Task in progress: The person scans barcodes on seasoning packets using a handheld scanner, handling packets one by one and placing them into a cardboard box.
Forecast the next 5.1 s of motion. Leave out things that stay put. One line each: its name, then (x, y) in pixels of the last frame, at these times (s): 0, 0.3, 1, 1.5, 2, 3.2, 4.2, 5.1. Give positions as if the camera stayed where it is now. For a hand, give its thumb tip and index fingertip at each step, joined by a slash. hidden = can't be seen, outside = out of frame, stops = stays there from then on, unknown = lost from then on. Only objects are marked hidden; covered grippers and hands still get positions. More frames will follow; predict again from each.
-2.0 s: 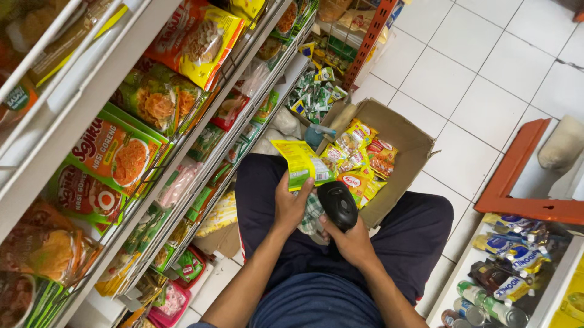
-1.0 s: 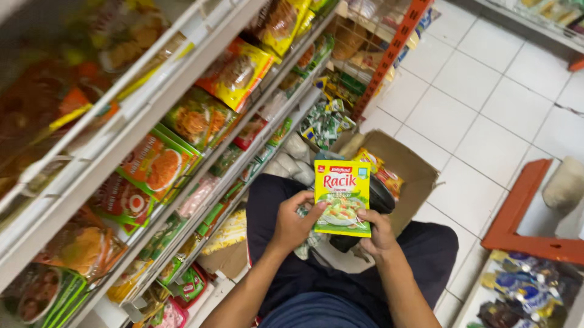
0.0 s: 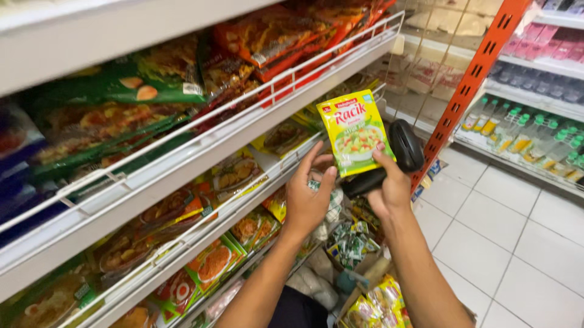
black handheld barcode scanner: (403, 149) (385, 109) (380, 98) (382, 110) (440, 247) outside outside outside
green and white checkered cloth: (321, 189) hidden hidden hidden (394, 273) outside outside (382, 321)
yellow-green Racik seasoning packet: (356, 133) (341, 107) (335, 101) (339, 106) hidden hidden hidden hidden
left hand: (335, 170)/(319, 143) (343, 166)/(338, 141) (344, 160)/(332, 131) (353, 163)/(343, 131) (404, 255)/(405, 237) outside outside outside
right hand: (375, 153)/(377, 140) (361, 110)/(360, 105) (347, 108)/(358, 104) (357, 111)/(364, 112) (418, 253)/(418, 243) outside outside outside

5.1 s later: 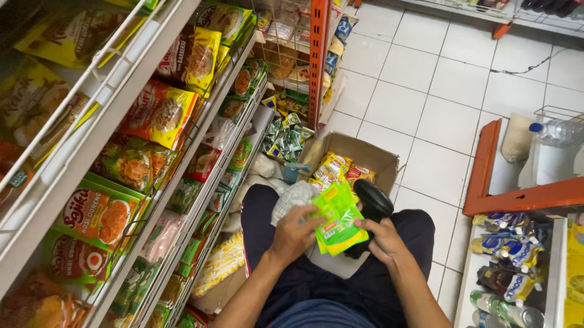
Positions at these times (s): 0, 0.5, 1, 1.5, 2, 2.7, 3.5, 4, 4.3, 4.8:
black handheld barcode scanner: (373, 199) (357, 184) (347, 186) (330, 204) (310, 213) (368, 186) (359, 180) (341, 200) (323, 212) (329, 209)
green and white checkered cloth: (294, 200) (292, 244) (292, 238) (287, 221) (287, 224) (292, 233) (303, 232) (294, 222) (294, 221) (305, 214)
green Sajiku seasoning packet: (339, 217) (315, 195) (301, 185) (290, 167) (293, 164) (328, 182) (313, 178) (296, 166) (299, 165) (293, 166)
left hand: (319, 229)/(324, 219) (303, 207)/(307, 197) (301, 201)/(300, 190) (282, 180)/(291, 172) (286, 182)/(296, 173) (291, 191)/(296, 185) (305, 190)/(292, 176) (291, 182)/(294, 175) stops
right hand: (357, 220)/(358, 207) (339, 207)/(340, 190) (326, 201)/(332, 188) (318, 223)/(323, 220) (301, 233)/(306, 220) (344, 198)/(350, 187) (335, 194)/(344, 182) (329, 218)/(336, 213) (313, 232)/(318, 228) (305, 228)/(317, 211)

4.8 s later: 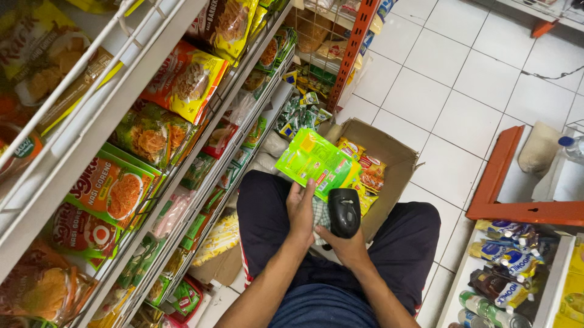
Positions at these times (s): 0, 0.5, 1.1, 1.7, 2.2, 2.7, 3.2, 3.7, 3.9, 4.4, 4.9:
black handheld barcode scanner: (344, 212) (399, 211) (339, 220) (373, 206) (392, 195) (393, 198) (343, 200) (387, 187) (381, 186) (352, 196) (377, 195)
green and white checkered cloth: (320, 215) (363, 191) (351, 178) (349, 190) (363, 190) (365, 196) (356, 171) (348, 189) (348, 188) (319, 237) (315, 231)
green Sajiku seasoning packet: (314, 163) (308, 172) (324, 166) (327, 181) (347, 179) (349, 170) (338, 154) (310, 150) (318, 168) (321, 161) (332, 189)
green Sajiku seasoning packet: hidden hidden (296, 173) (294, 174) (291, 180) (331, 200) (321, 185) (298, 183) (307, 191) (313, 194) (304, 186)
left hand: (312, 180)/(314, 170) (306, 184)/(304, 175) (314, 194)/(313, 178) (319, 192)/(316, 180) (292, 184)/(296, 182) (324, 198)/(332, 194) (322, 186)/(333, 188) (277, 178)/(294, 172) (294, 179)/(312, 172) (294, 180)/(309, 174) (316, 188)/(316, 176)
right hand: (318, 229)/(331, 213) (365, 211)/(375, 205) (330, 213)/(336, 206) (345, 211)/(364, 183) (364, 201)/(374, 192) (368, 211)/(377, 198) (335, 213)/(353, 188) (362, 194)/(371, 188) (354, 198)/(364, 182) (335, 208)/(335, 194) (346, 206)/(355, 196)

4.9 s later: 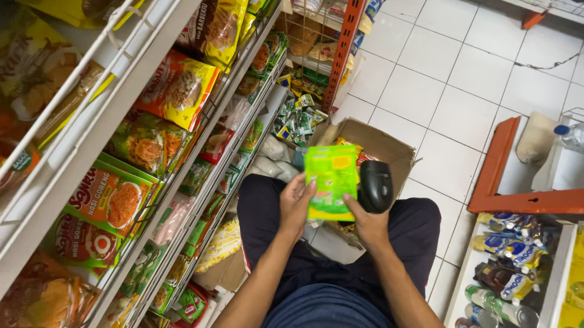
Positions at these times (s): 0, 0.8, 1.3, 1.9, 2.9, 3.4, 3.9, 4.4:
black handheld barcode scanner: (375, 186) (373, 168) (371, 136) (361, 28) outside outside (367, 109) (368, 187)
green and white checkered cloth: (316, 225) (309, 214) (308, 190) (277, 83) (266, 44) (266, 47) (321, 138) (314, 209)
green Sajiku seasoning packet: (330, 182) (317, 166) (307, 136) (296, 8) outside outside hidden hidden
green Sajiku seasoning packet: (302, 181) (288, 169) hidden hidden hidden hidden hidden hidden
left hand: (314, 183)/(314, 171) (314, 176)/(319, 172) (311, 157)/(312, 149) (284, 62)/(274, 50) (276, 31)/(260, 4) (280, 37)/(271, 16) (328, 125)/(327, 117) (322, 185)/(322, 178)
right hand: (345, 198)/(354, 188) (344, 178)/(353, 169) (342, 150)/(351, 139) (326, 34)/(341, 24) outside outside (347, 118)/(350, 110) (356, 187)/(357, 191)

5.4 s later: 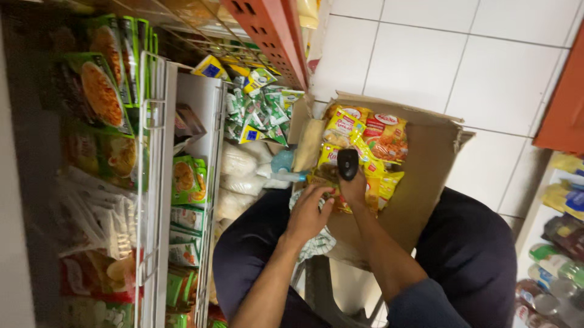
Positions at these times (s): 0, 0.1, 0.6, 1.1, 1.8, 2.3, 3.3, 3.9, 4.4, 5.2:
black handheld barcode scanner: (348, 164) (350, 165) (371, 175) (389, 254) (372, 305) (354, 325) outside (342, 327) outside outside
green and white checkered cloth: (315, 239) (316, 240) (317, 248) (337, 287) outside outside outside outside outside outside
yellow Racik Ayam Goreng packet: (330, 160) (331, 161) (334, 168) (338, 203) (308, 229) (299, 227) (304, 263) (301, 264) (255, 288) outside
left hand: (332, 201)/(330, 189) (331, 200)/(329, 188) (340, 215)/(326, 185) (322, 250)/(336, 235) outside/(307, 301) (296, 326)/(301, 304) outside outside outside outside
right hand: (338, 172)/(343, 167) (344, 171)/(349, 166) (359, 185)/(358, 177) (365, 269)/(367, 251) (347, 322)/(353, 302) outside/(332, 321) outside outside/(310, 310) outside outside

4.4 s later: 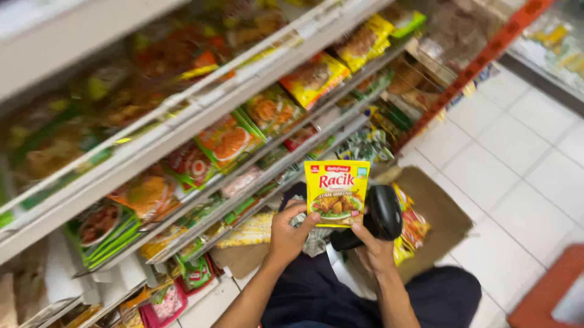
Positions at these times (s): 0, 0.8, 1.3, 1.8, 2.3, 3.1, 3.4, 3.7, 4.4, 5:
black handheld barcode scanner: (383, 213) (381, 133) (401, 117) (463, 93) (431, 19) outside outside (424, 120) (408, 256) (357, 243)
green and white checkered cloth: (312, 237) (253, 162) (268, 132) (288, 96) (331, 102) (329, 78) (337, 91) (372, 168) (356, 234) (360, 219)
yellow Racik Ayam Goreng packet: (337, 192) (304, 106) (327, 87) (364, 66) outside outside (329, 2) hidden hidden hidden
left hand: (317, 215)/(316, 209) (288, 170)/(275, 143) (309, 150)/(302, 127) (348, 134)/(344, 124) (346, 74)/(331, 19) (353, 78)/(330, 9) (363, 88)/(360, 30) (386, 151)/(390, 123) (367, 237)/(374, 230) (375, 225)/(381, 218)
right hand: (353, 228)/(363, 209) (340, 146)/(355, 129) (363, 127)/(379, 111) (410, 100)/(426, 86) (392, 24)/(407, 14) outside (373, 3)/(388, 4) (395, 125)/(401, 113) (395, 253)/(395, 254) (349, 246)/(351, 247)

